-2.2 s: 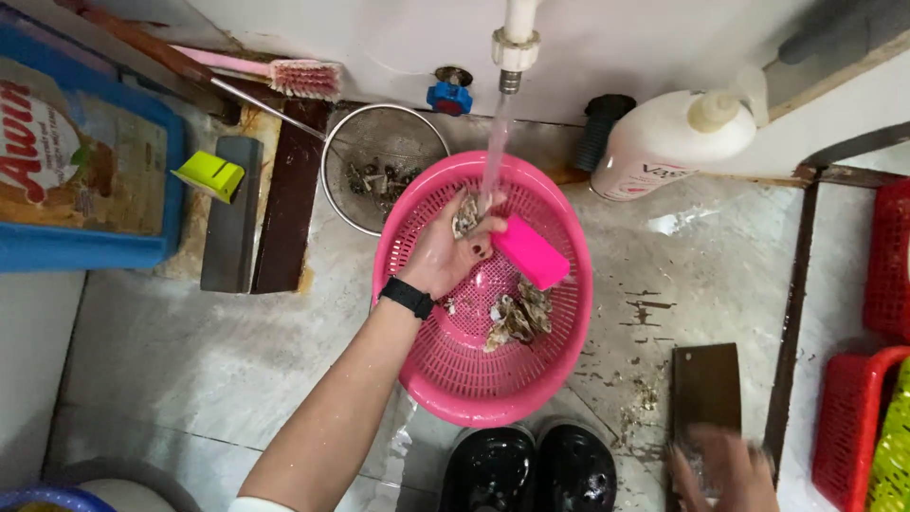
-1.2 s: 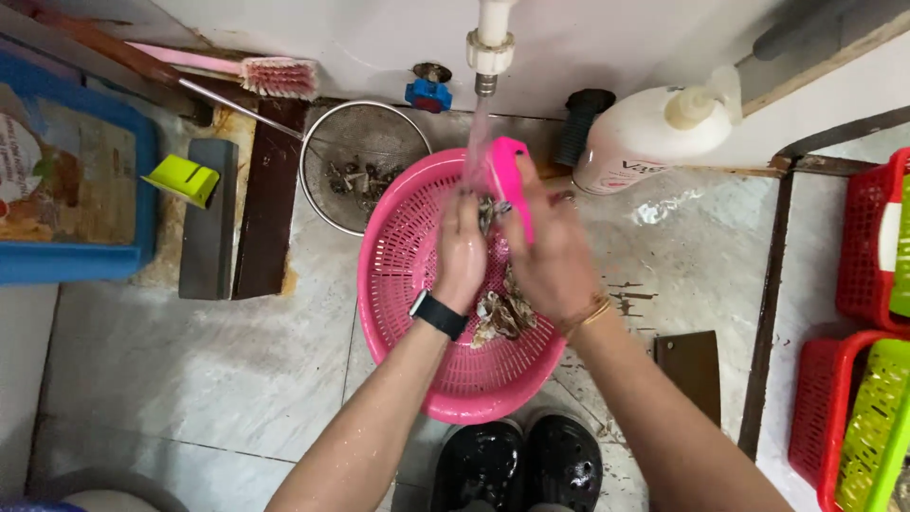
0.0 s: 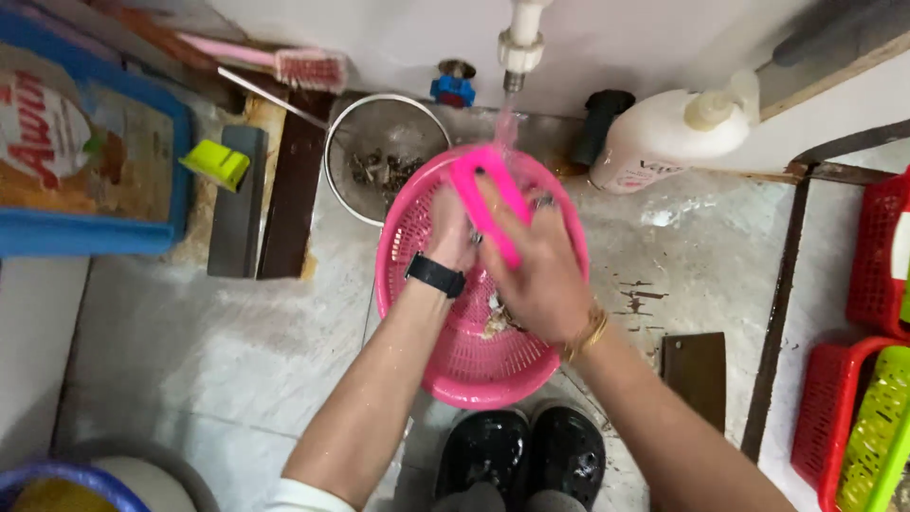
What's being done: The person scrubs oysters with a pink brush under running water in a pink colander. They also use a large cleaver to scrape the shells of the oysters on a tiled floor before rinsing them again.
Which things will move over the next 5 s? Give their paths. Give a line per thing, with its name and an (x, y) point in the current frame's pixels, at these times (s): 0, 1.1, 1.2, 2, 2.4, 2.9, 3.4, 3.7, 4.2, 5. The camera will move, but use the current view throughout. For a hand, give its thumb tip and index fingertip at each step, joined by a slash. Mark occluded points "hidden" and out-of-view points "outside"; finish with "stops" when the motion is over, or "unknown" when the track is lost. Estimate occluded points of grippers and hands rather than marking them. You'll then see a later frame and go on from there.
pink scrub brush: (491, 199) (524, 173) (543, 158) (500, 196) (505, 195) (493, 206) (507, 197) (531, 189) (547, 174) (550, 159)
left hand: (475, 171)/(493, 176) (472, 170)/(489, 194) (474, 178)/(490, 196) (466, 162)/(493, 171) (442, 144)/(497, 156) (438, 133)/(500, 144) (489, 141)/(515, 140) (481, 151)/(512, 154) (491, 162)/(509, 178) (458, 161)/(493, 175)
right hand: (488, 228)/(475, 178) (519, 196)/(512, 142) (532, 186)/(527, 130) (496, 222)/(495, 169) (503, 214)/(496, 167) (496, 234)/(480, 187) (505, 223)/(504, 167) (532, 213)/(535, 167) (553, 195)/(560, 141) (539, 195)/(538, 144)

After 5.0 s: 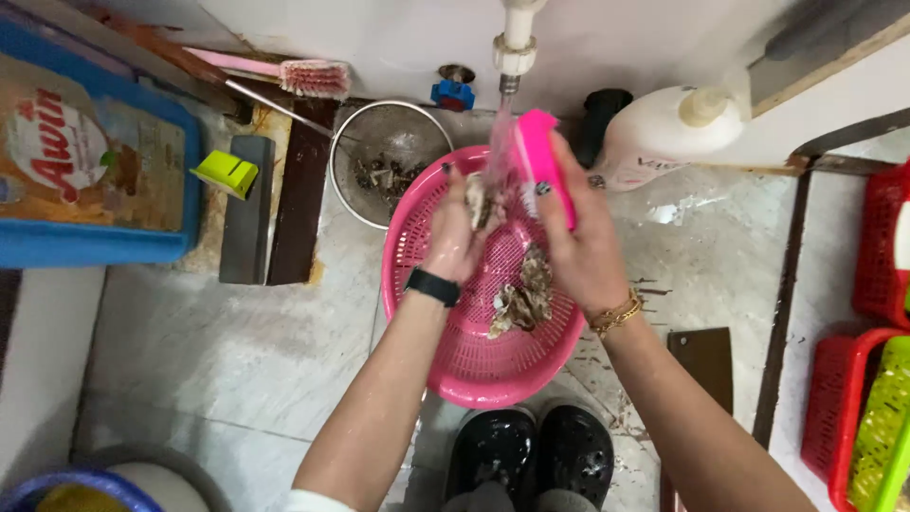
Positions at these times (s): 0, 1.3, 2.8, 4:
pink scrub brush: (542, 166) (521, 173) (533, 185) (544, 242)
oyster: (481, 202) (489, 193) (505, 214) (520, 149)
left hand: (455, 169)/(489, 182) (477, 150)/(510, 141) (475, 168)/(499, 186) (496, 108)/(545, 131)
right hand: (532, 201)/(530, 152) (513, 208)/(512, 151) (533, 216)/(531, 162) (583, 233)/(573, 210)

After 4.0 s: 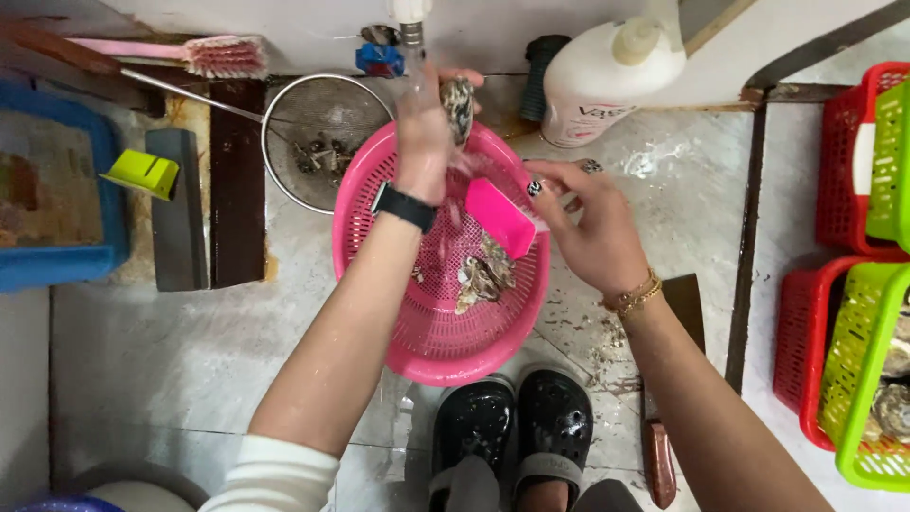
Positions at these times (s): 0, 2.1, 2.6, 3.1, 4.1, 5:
pink scrub brush: (500, 216) (500, 216) (500, 216) (500, 216) (495, 211) (485, 166)
oyster: (456, 108) outside outside outside hidden hidden
oyster: hidden hidden hidden hidden (432, 186) (462, 189)
right hand: (533, 193)/(520, 169) outside outside outside (501, 235)/(501, 188) (476, 192)/(462, 158)

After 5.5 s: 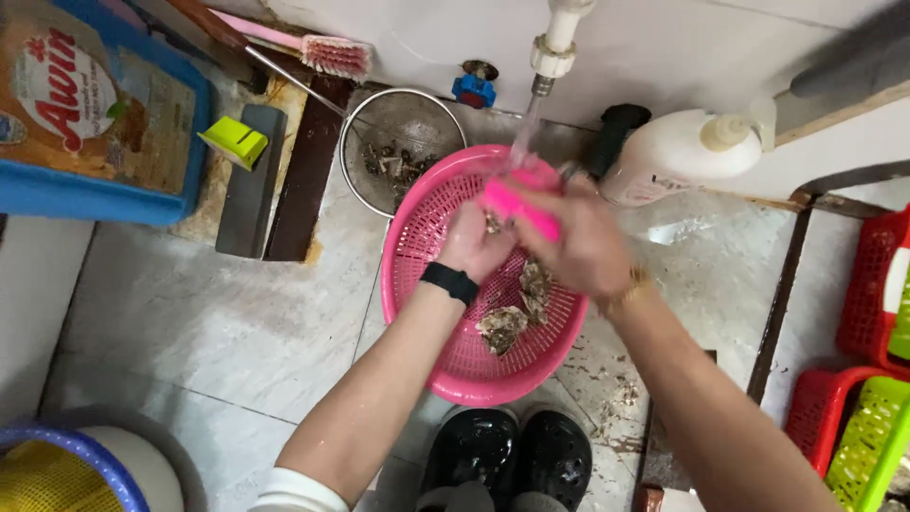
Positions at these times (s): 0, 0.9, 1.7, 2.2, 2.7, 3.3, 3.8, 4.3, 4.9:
pink scrub brush: (522, 208) (517, 209) (534, 219) (534, 210) (564, 192) (566, 209) (560, 193) (524, 214) (564, 208)
oyster: (496, 222) (488, 220) hidden hidden (513, 204) (501, 202) (523, 226) (507, 213) (485, 196)
left hand: (500, 198)/(504, 196) (500, 187)/(507, 190) (508, 153)/(537, 169) (489, 165)/(515, 186) (483, 172)/(511, 176) (479, 181)/(516, 171) (515, 199)/(530, 202) (496, 183)/(515, 187) (474, 172)/(506, 196)
right hand: (514, 220)/(503, 184) (511, 234)/(504, 194) (523, 244)/(523, 198) (517, 234)/(515, 185) (553, 217)/(558, 176) (556, 216)/(568, 168) (554, 198)/(567, 146) (520, 232)/(522, 189) (552, 230)/(554, 190)

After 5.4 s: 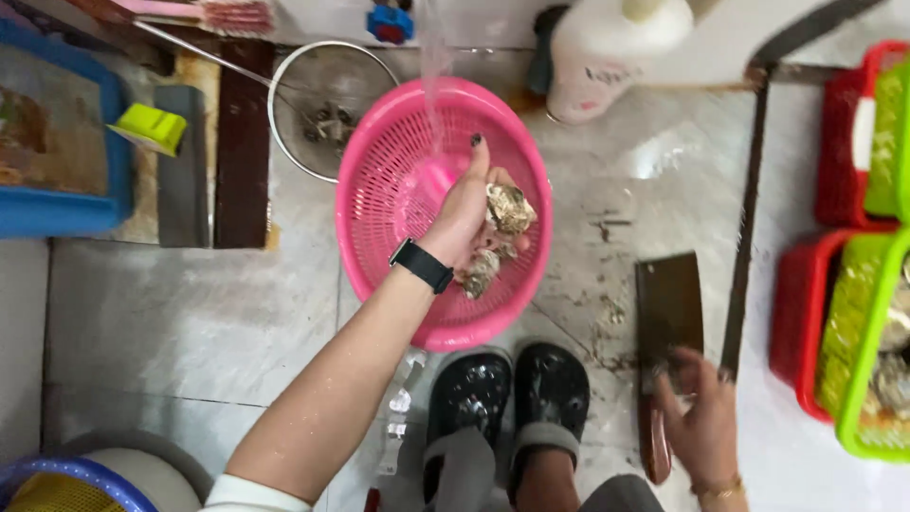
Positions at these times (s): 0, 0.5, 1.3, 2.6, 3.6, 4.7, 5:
cleaver with wooden handle: (668, 330) (663, 334) (674, 318) (652, 288) (669, 292) (634, 290) (625, 285)
oyster: (509, 209) (601, 363) (601, 321) (592, 331) (600, 327) (582, 331) (578, 332)
left hand: (487, 142)/(513, 196) (622, 348)/(613, 341) (597, 341)/(592, 307) (580, 340)/(591, 329) (595, 339)/(594, 311) (584, 340)/(584, 317) (578, 345)/(580, 321)
right hand: (657, 378)/(675, 353) (632, 428)/(666, 415) (681, 396)/(652, 417) (670, 364)/(644, 398) (676, 369)/(647, 397) (643, 367)/(622, 399) (643, 366)/(624, 399)

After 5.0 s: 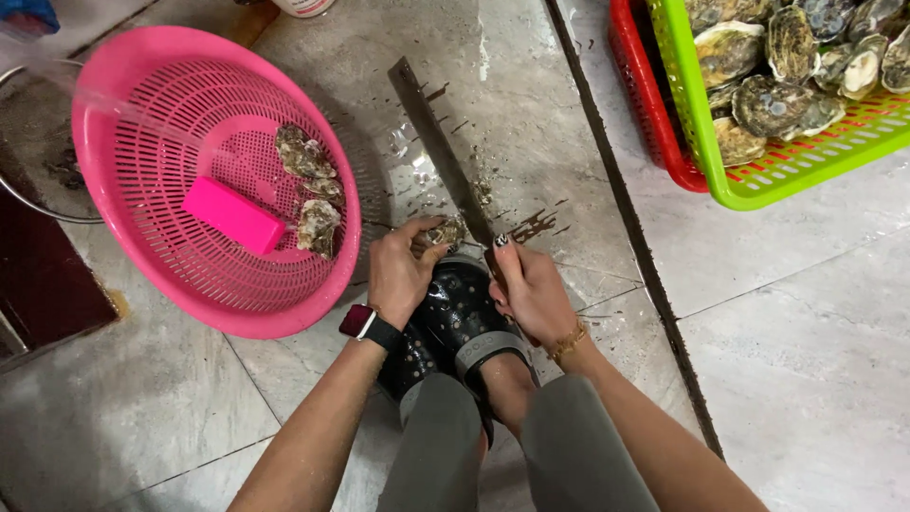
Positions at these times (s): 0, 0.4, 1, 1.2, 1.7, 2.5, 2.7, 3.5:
left hand: (448, 247)/(439, 221) (449, 249)/(438, 223) (449, 247)/(434, 224) (448, 245)/(433, 223) (447, 247)/(432, 228) (438, 251)/(432, 208) (437, 242)/(422, 198) (446, 241)/(431, 231)

